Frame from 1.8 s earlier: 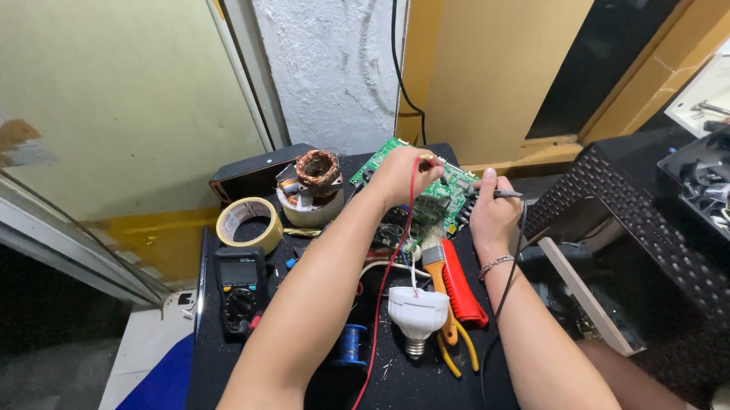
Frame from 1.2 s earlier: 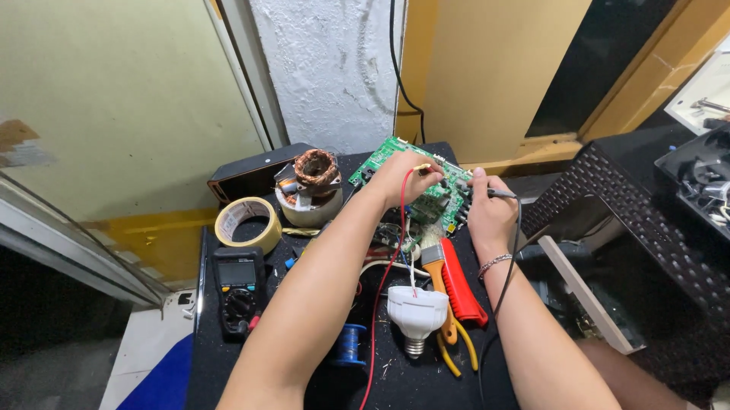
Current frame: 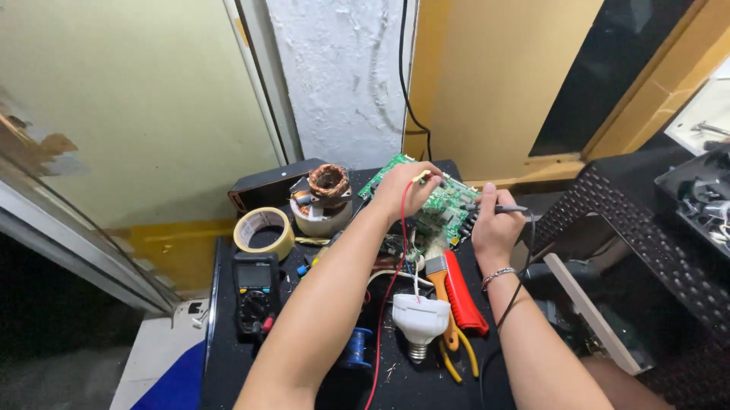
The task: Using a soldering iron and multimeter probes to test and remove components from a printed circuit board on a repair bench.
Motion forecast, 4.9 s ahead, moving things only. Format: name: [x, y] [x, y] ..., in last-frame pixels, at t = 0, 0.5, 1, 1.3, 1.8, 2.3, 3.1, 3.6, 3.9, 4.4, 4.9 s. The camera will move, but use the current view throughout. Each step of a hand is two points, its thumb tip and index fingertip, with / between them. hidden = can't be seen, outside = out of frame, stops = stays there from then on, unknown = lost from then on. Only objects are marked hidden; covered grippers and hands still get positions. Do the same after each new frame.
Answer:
red-lead multimeter probe: [424, 175] [375, 165] hidden hidden hidden hidden [337, 299] stops
black multimeter probe: [502, 208] [431, 223] hidden hidden hidden hidden hidden hidden hidden hidden hidden
orange-handled paintbrush: [440, 287] [440, 287] [442, 230] [442, 267] [471, 178] [460, 166] [402, 177] [391, 204] [391, 204] [390, 199] [362, 223]
left hand: [438, 177]/[441, 175] [385, 159]/[390, 149] [371, 241]/[371, 207] [448, 210]/[444, 169] [329, 249]/[297, 209] [219, 357]/[196, 338] [234, 350]/[219, 333] [237, 350]/[219, 332] [241, 350]/[223, 332] stops
right hand: [491, 184]/[478, 200] [432, 230]/[426, 223] [463, 179]/[466, 175] [458, 201]/[468, 199] [492, 203]/[503, 199] [471, 167]/[467, 164] [407, 165]/[405, 171] [450, 240]/[445, 232] [465, 253]/[458, 243] [404, 208]/[397, 197] [401, 234]/[407, 216]

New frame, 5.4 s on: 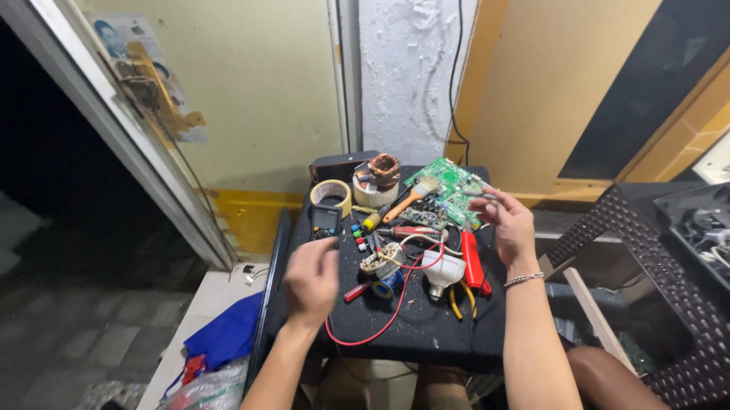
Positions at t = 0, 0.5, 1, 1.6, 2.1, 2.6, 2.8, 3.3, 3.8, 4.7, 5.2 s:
red-lead multimeter probe: [382, 255] [382, 247] [359, 230] [412, 221] [442, 193] [447, 190] [445, 187] [440, 188] [443, 190] stops
black multimeter probe: [484, 196] [476, 215] [466, 203] [468, 210] [504, 214] [504, 216] [503, 214] [501, 212] [502, 215] stops
left hand: [331, 252]/[336, 239] [380, 248]/[381, 245] [371, 219]/[375, 214] [432, 206]/[429, 197] [457, 192]/[460, 185] [462, 194]/[461, 196] [459, 193]/[459, 196] stops
right hand: [489, 205]/[485, 187] [478, 208]/[476, 210] [465, 209]/[462, 197] [471, 204]/[472, 204] [497, 204]/[495, 203] [501, 207]/[496, 207] [498, 207]/[493, 207] [499, 206]/[492, 208] [500, 208]/[493, 211] stops

